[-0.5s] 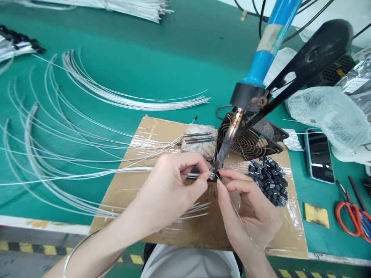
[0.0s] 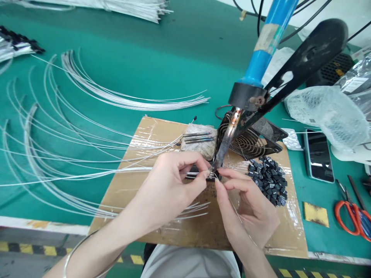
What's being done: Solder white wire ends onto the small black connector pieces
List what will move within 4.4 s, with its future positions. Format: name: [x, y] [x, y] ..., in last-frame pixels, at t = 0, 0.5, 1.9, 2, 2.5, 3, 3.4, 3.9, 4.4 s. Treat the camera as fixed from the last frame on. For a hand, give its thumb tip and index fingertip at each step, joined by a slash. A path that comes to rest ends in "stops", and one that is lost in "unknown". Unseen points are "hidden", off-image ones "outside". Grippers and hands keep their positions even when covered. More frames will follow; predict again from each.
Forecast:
thin silver solder wire: [238, 216] [238, 216] [279, 221] [278, 221] [275, 216] [275, 221] [269, 222] [241, 224] [220, 240]
small black connector: [213, 175] [212, 175] [175, 120] [176, 105] hidden hidden hidden hidden hidden
white wire: [104, 174] [103, 174] [54, 165] [88, 140] hidden hidden hidden hidden hidden
white wire: hidden hidden hidden hidden [102, 168] [104, 191] [103, 193] [102, 198] [100, 201]
left hand: [207, 172]/[209, 181] [207, 172]/[210, 181] [164, 132]/[165, 135] [169, 113]/[169, 118] [165, 170]/[171, 170] [180, 181]/[185, 180] [178, 181]/[182, 177] [177, 183]/[185, 185] [176, 183]/[184, 185]
right hand: [220, 184]/[220, 189] [220, 184]/[220, 188] [256, 184]/[262, 191] [255, 184]/[260, 192] [253, 182]/[259, 189] [259, 181]/[250, 186] [250, 185]/[244, 189] [222, 196]/[217, 192] [204, 211]/[198, 201]

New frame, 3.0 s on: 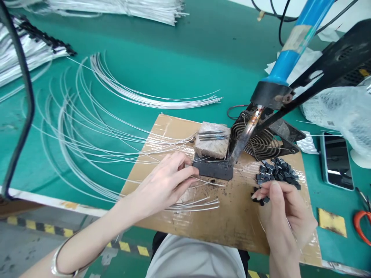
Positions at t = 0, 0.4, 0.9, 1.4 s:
thin silver solder wire: [288, 222] [282, 222] [253, 222] [232, 235]
white wire: [126, 179] [126, 181] [126, 185] [124, 188]
right hand: [272, 181]/[262, 186] [262, 185]/[256, 189] [234, 194]/[229, 189] [216, 206]/[211, 196]

